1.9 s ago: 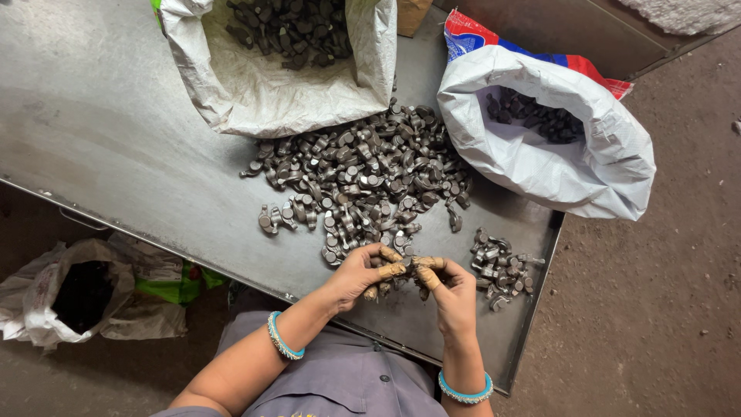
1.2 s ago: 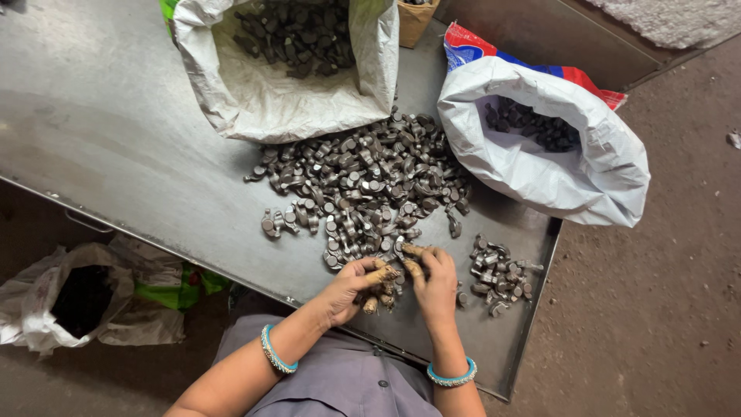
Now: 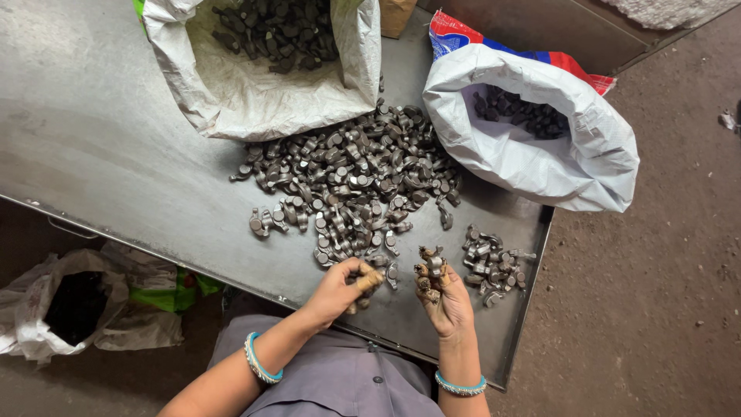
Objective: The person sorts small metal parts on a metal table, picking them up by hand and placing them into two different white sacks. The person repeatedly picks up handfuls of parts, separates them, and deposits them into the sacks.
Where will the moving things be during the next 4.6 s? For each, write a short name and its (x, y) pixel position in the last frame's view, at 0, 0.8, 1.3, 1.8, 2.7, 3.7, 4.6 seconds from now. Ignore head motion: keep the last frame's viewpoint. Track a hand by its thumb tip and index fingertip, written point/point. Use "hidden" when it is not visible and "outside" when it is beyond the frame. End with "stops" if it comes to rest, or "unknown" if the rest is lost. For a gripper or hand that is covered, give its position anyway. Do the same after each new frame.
handful of small metal parts: (360, 290) (366, 293) (364, 296) (349, 295) (356, 294) (361, 307) (363, 302)
left hand: (387, 275)/(390, 275) (380, 264)/(393, 280) (380, 264)/(400, 273) (358, 254)/(382, 272) (368, 253)/(388, 273) (373, 266)/(408, 287) (373, 269)/(397, 278)
right hand: (439, 259)/(425, 249) (416, 249)/(417, 233) (428, 255)/(420, 244) (387, 276)/(385, 252) (435, 266)/(426, 243) (408, 252)/(424, 237) (380, 300)/(384, 283)

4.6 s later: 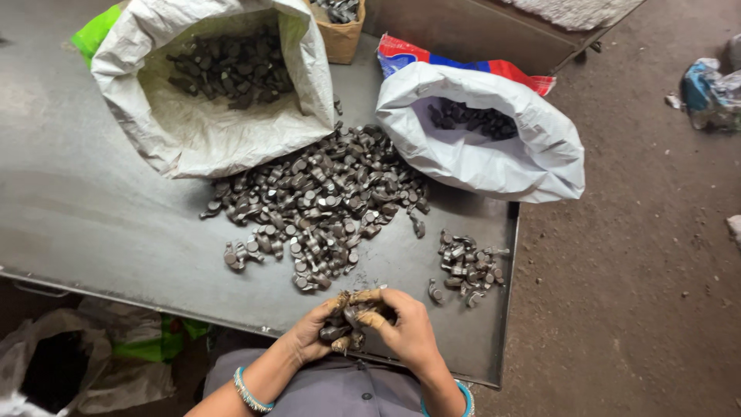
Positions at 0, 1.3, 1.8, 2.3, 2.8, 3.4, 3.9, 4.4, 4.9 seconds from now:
handful of small metal parts: (347, 321) (376, 282) (378, 289) (379, 299) (467, 275) hidden hidden hidden hidden
handful of small metal parts: hidden hidden hidden hidden hidden hidden hidden (334, 285) (334, 303)
left hand: (352, 287)/(377, 292) (367, 286)/(368, 265) (366, 281)/(367, 271) (372, 289)/(369, 287) (314, 302)/(294, 246) (326, 294)/(310, 244) (345, 294)/(327, 249) (351, 293)/(336, 267) (355, 284)/(355, 290)
right hand: (364, 316)/(366, 299) (384, 287)/(391, 270) (393, 287)/(393, 272) (386, 296)/(380, 286) (455, 271)/(471, 262) (375, 260)/(374, 242) (405, 287)/(409, 258) (408, 279)/(404, 267) (385, 271)/(386, 257)

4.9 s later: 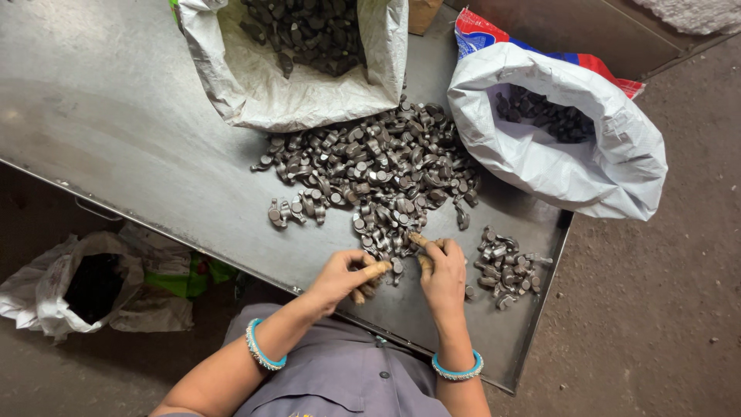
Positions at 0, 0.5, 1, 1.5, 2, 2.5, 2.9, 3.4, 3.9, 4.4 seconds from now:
handful of small metal parts: (366, 278) (364, 267) (378, 279) (384, 290) (376, 287) (367, 299) (368, 296) (370, 295) (376, 308) (373, 308)
small curved metal part: hidden hidden hidden hidden hidden hidden hidden (402, 269) (415, 289) (400, 294)
left hand: (391, 264)/(388, 270) (379, 273)/(373, 255) (401, 284)/(403, 270) (400, 263)/(412, 276) (391, 254)/(402, 268) (385, 266)/(398, 282) (386, 263)/(404, 287) (390, 262)/(404, 276) (401, 280)/(417, 299) (398, 278)/(412, 294)
right hand: (419, 256)/(423, 242) (414, 277)/(428, 265) (485, 274)/(481, 263) (461, 272)/(454, 258) (418, 287)/(423, 268) (469, 273)/(459, 262) (453, 277)/(445, 259) (407, 278)/(414, 259) (434, 284)/(429, 277) (421, 291)/(414, 288)

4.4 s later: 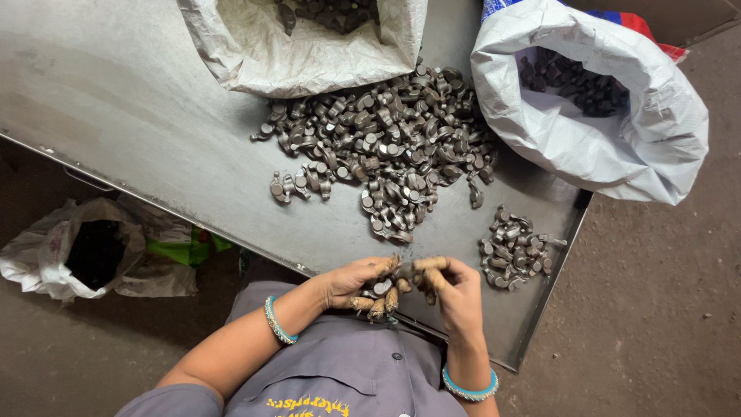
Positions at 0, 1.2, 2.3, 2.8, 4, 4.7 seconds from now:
left hand: (407, 257)/(421, 272) (397, 253)/(416, 267) (396, 251)/(420, 263) (394, 250)/(419, 258) (392, 248)/(418, 251) (393, 249)/(424, 255)
right hand: (428, 269)/(421, 265) (444, 255)/(442, 240) (428, 252)/(453, 237) (455, 246)/(443, 235) (428, 257)/(436, 237) (443, 252)/(435, 241)

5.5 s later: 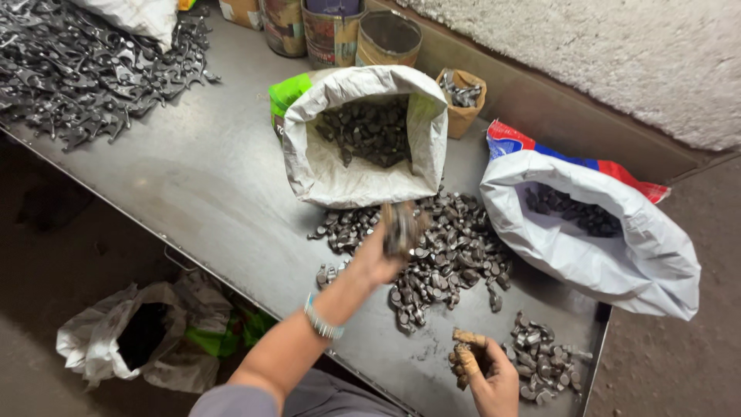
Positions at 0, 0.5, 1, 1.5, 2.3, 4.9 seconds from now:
left hand: (391, 203)/(412, 199) (379, 241)/(370, 216) (356, 314)/(359, 260) (415, 347)/(422, 307) (421, 341)/(422, 312) (400, 343)/(396, 328)
right hand: (460, 347)/(459, 334) (430, 349)/(439, 326) (406, 327)/(399, 300) (454, 343)/(457, 321) (456, 348)/(453, 337) (416, 315)/(437, 304)

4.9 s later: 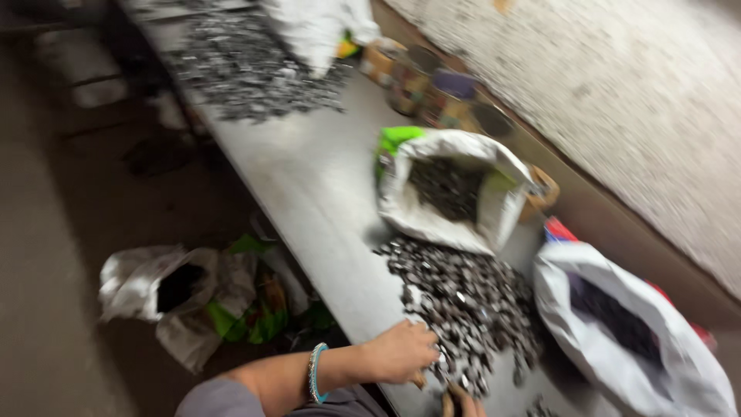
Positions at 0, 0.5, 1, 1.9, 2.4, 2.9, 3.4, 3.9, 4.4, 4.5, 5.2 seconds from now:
handful of small metal parts: hidden hidden hidden (452, 380) (439, 404) (430, 385) (411, 372) (424, 384) (419, 390) (421, 393) (428, 391)
small curved metal part: hidden hidden hidden hidden hidden hidden (468, 413) outside outside outside hidden
left hand: (422, 379)/(423, 364) (403, 324)/(377, 313) (405, 319)/(383, 311) (466, 397)/(477, 375) (456, 387)/(452, 400) (445, 371)/(443, 389) (424, 395)/(415, 365) (432, 404)/(424, 372) (445, 400)/(438, 394) (445, 395)/(441, 395) (444, 372)/(450, 384)

